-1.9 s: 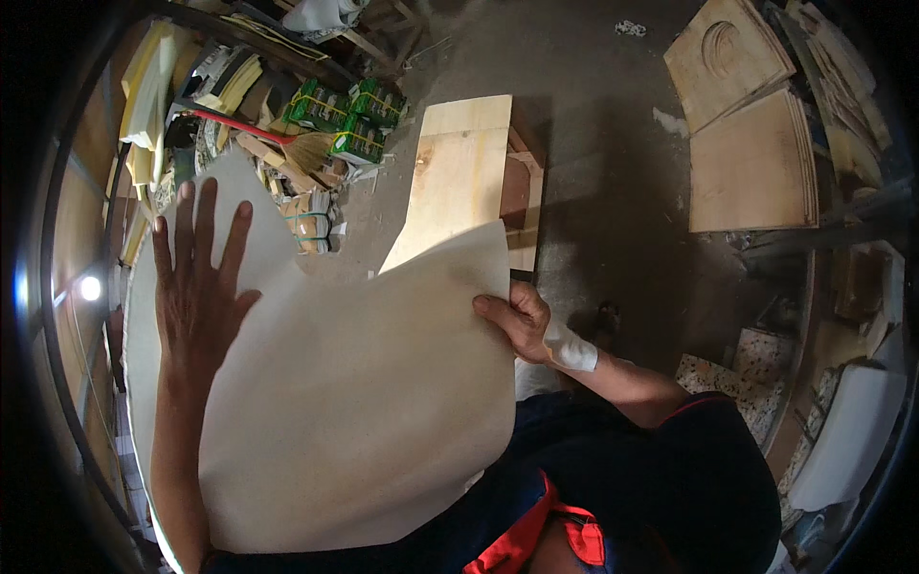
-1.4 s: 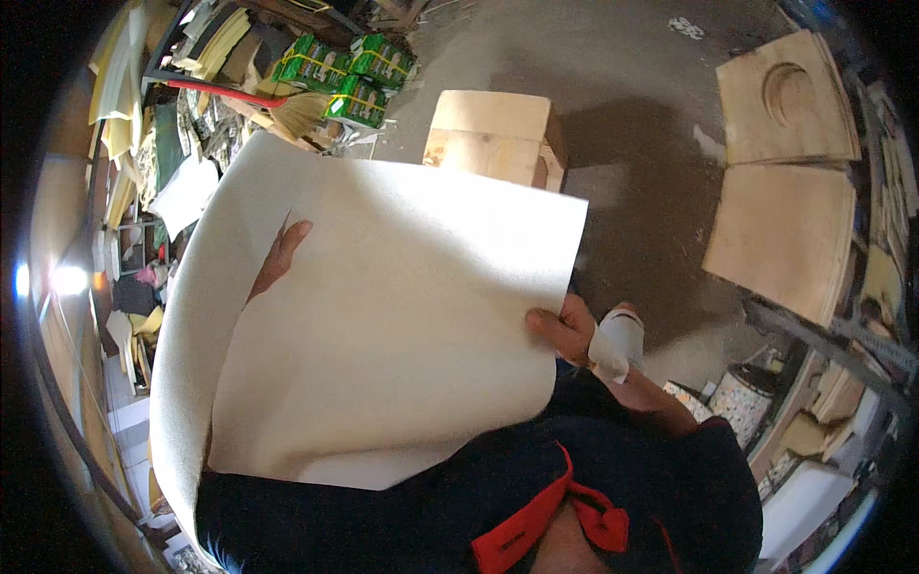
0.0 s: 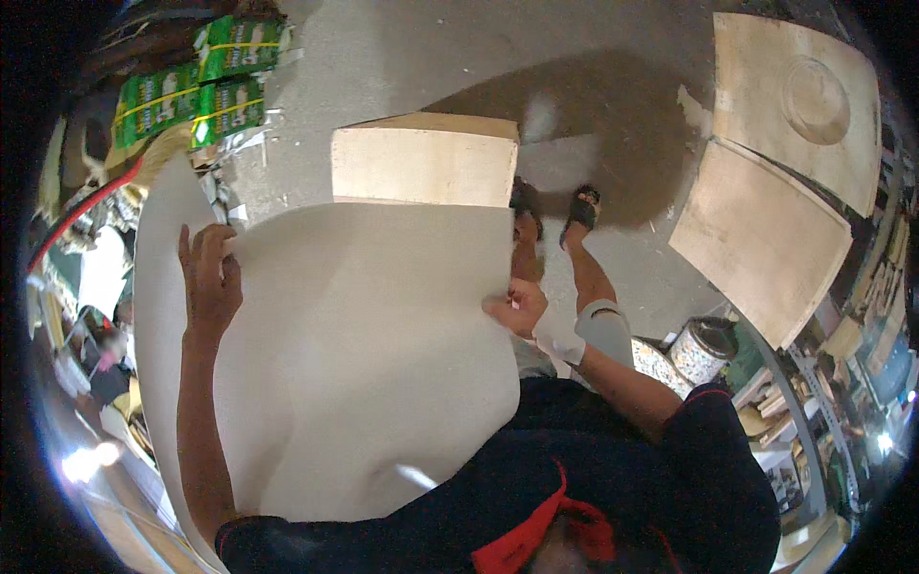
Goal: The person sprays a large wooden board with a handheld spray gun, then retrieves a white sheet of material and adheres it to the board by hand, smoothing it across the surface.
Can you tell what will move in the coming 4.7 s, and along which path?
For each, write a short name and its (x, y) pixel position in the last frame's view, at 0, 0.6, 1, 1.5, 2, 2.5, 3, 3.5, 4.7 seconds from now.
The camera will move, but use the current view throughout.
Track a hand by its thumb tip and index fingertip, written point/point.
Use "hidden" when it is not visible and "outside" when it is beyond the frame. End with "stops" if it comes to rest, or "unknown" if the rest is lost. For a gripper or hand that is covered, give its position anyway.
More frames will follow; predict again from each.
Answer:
large white foam sheet: (337, 359) (351, 301) (354, 289) (354, 273) (358, 269) (358, 269) (361, 267) (366, 270) (360, 264)
left hand: (219, 259)/(224, 233) (259, 176)/(250, 169) (278, 170)/(270, 163) (287, 163)/(277, 156) (291, 162)/(281, 156) (292, 161)/(284, 154) (296, 158)/(288, 151) (303, 159)/(295, 153) (314, 151)/(304, 149)
right hand: (486, 301)/(488, 304) (497, 235)/(509, 241) (500, 216)/(512, 225) (500, 216)/(513, 226) (499, 216)/(509, 224) (498, 215)/(510, 225) (500, 213)/(512, 222) (505, 213)/(522, 217) (434, 216)/(415, 165)

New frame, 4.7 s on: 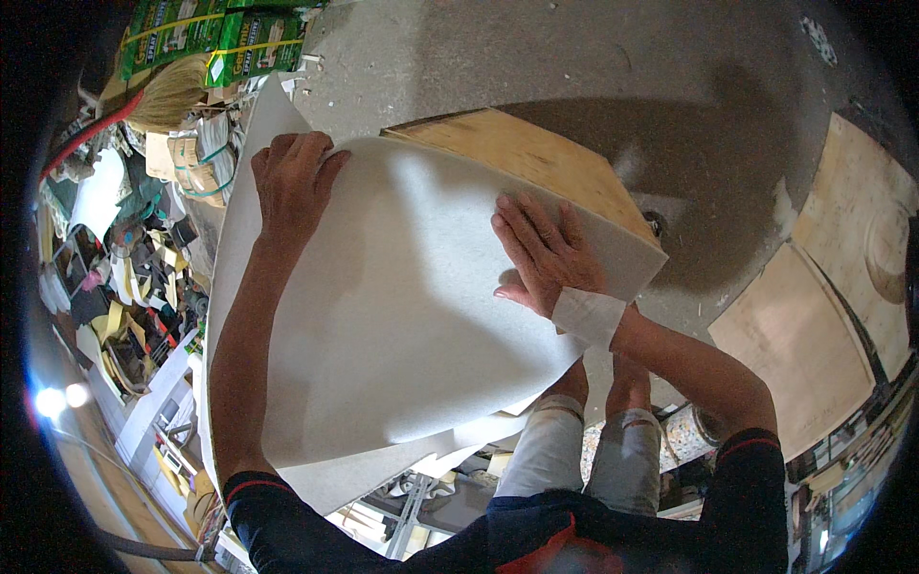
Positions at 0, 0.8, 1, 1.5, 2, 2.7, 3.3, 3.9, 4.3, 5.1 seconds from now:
large white foam sheet: (381, 309) (378, 291) (380, 292) (386, 312) (399, 306) (434, 326) (412, 349) (399, 456) (389, 499) (375, 499)
left hand: (344, 155)/(327, 149) (342, 141)/(332, 129) (343, 139)/(337, 127) (330, 134)/(326, 101) (331, 159)/(324, 120) (430, 304)/(430, 266) (460, 460)/(448, 452) (505, 524)/(455, 502) (403, 548)/(401, 541) (364, 540)/(367, 532)
right hand: (504, 301)/(499, 223) (465, 283)/(448, 200) (460, 278)/(441, 197) (376, 213)/(368, 142) (566, 283)/(598, 200) (553, 412)/(555, 396) (534, 422)/(552, 376) (438, 511)/(445, 500) (381, 562)/(389, 550) (449, 548)/(458, 535)

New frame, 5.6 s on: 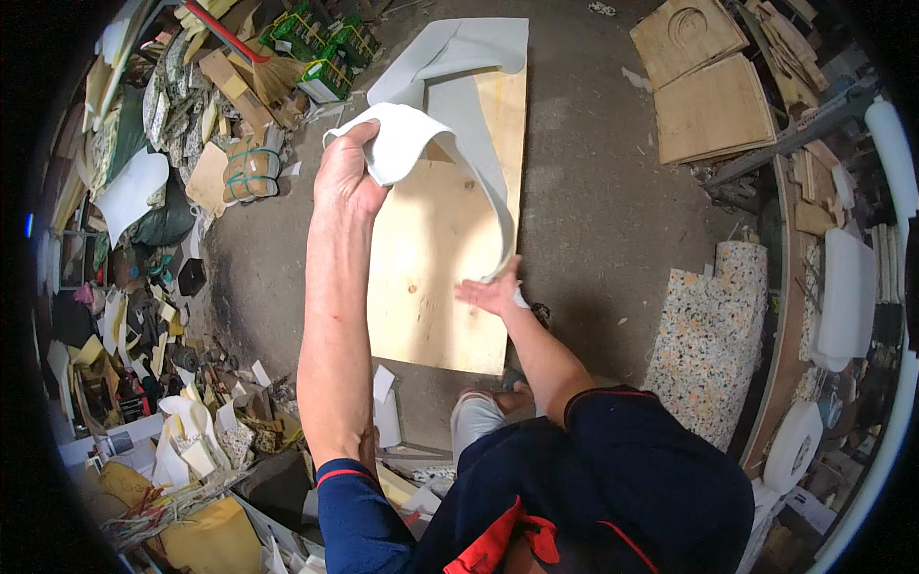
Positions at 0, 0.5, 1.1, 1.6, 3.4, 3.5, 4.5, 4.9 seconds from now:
large white foam sheet: (438, 108) (419, 100) (328, 26) (336, 169) (413, 340) (413, 341) (422, 330) (422, 320)
left hand: (373, 121)/(380, 115) (239, 105)/(254, 93) (80, 128)/(89, 110) (78, 344)/(87, 318) (305, 415)/(306, 415) (306, 416)/(306, 415) (320, 416)/(323, 417) (330, 415)/(332, 418)
right hand: (510, 259)/(478, 273) (554, 108)/(550, 111) unknown

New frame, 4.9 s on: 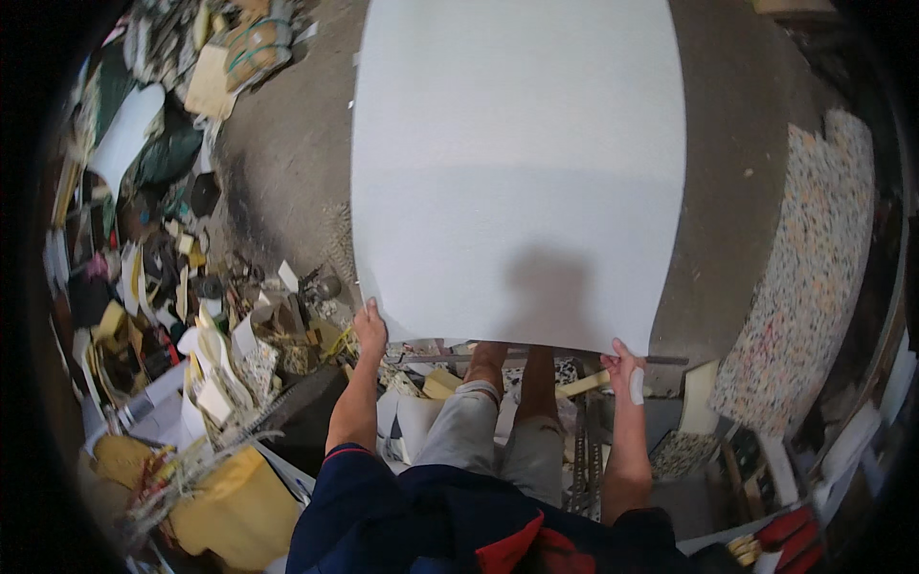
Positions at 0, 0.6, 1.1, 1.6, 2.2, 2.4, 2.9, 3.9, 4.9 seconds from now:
large white foam sheet: (517, 122) (525, 116) (531, 53) (509, 17) (509, 17) (509, 17) (509, 17) (462, 17) (460, 2)
left hand: (370, 301)/(375, 306) (383, 290)/(389, 298) (385, 287)/(381, 297) (384, 272)/(386, 286) (326, 124)/(345, 131) (317, 54)/(333, 61) outside outside outside
right hand: (614, 340)/(619, 337) (611, 326)/(615, 327) (615, 328)/(615, 329) (655, 336)/(656, 344) (537, 289)/(538, 290) (380, 225)/(387, 229) (309, 164)/(306, 174) (373, 137)/(374, 126) (368, 114)/(380, 108)

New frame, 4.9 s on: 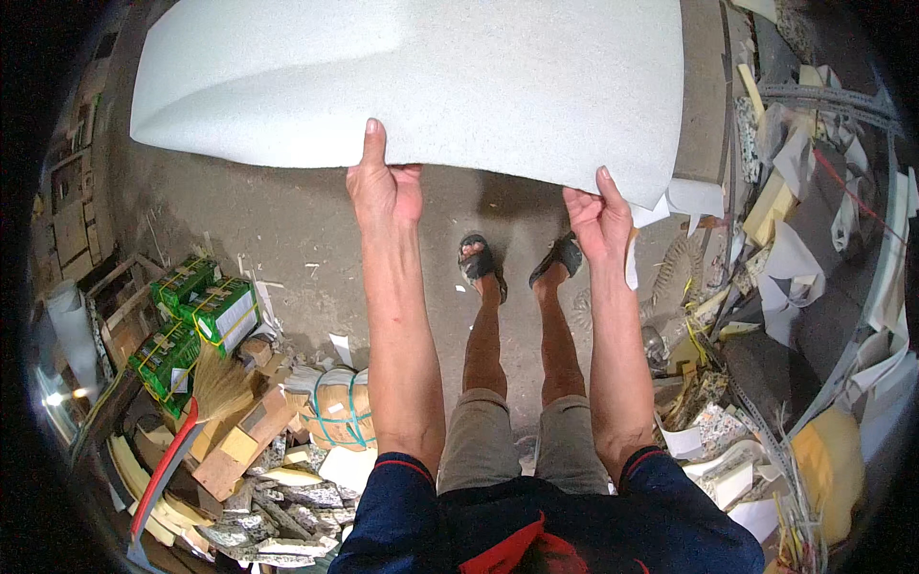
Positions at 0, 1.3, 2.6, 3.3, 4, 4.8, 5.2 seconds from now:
large white foam sheet: (424, 72) (427, 105) (495, 84) (535, 95) (516, 103) (478, 97) (478, 88)
left hand: (377, 121)/(376, 118) (389, 169)/(400, 173) (554, 184)/(542, 173) (616, 200)/(606, 189) (604, 199)/(596, 194) (544, 187)/(543, 176) (529, 189)/(532, 196)
right hand: (609, 172)/(593, 163) (591, 198)/(583, 195) (656, 207)/(633, 190) (669, 214)/(656, 208) (650, 208)/(637, 209) (596, 143)/(622, 97) (553, 158)/(575, 101)

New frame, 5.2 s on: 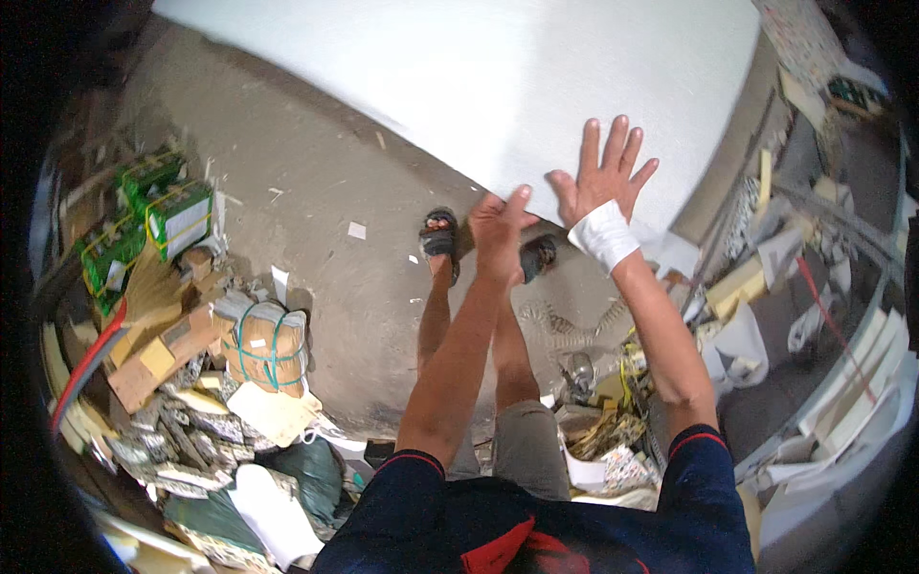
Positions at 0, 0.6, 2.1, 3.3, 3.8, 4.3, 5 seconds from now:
large white foam sheet: (510, 72) (478, 59) outside outside outside outside outside
left hand: (523, 191)/(523, 198) (352, 105)/(373, 110) (236, 82)/(241, 84) (166, 90)/(179, 90) (157, 75)/(168, 80) (150, 6)/(153, 10) unknown
right hand: (558, 168)/(603, 123) (535, 174)/(579, 120) (392, 99)/(439, 40) outside (159, 8)/outside (160, 7)/outside unknown

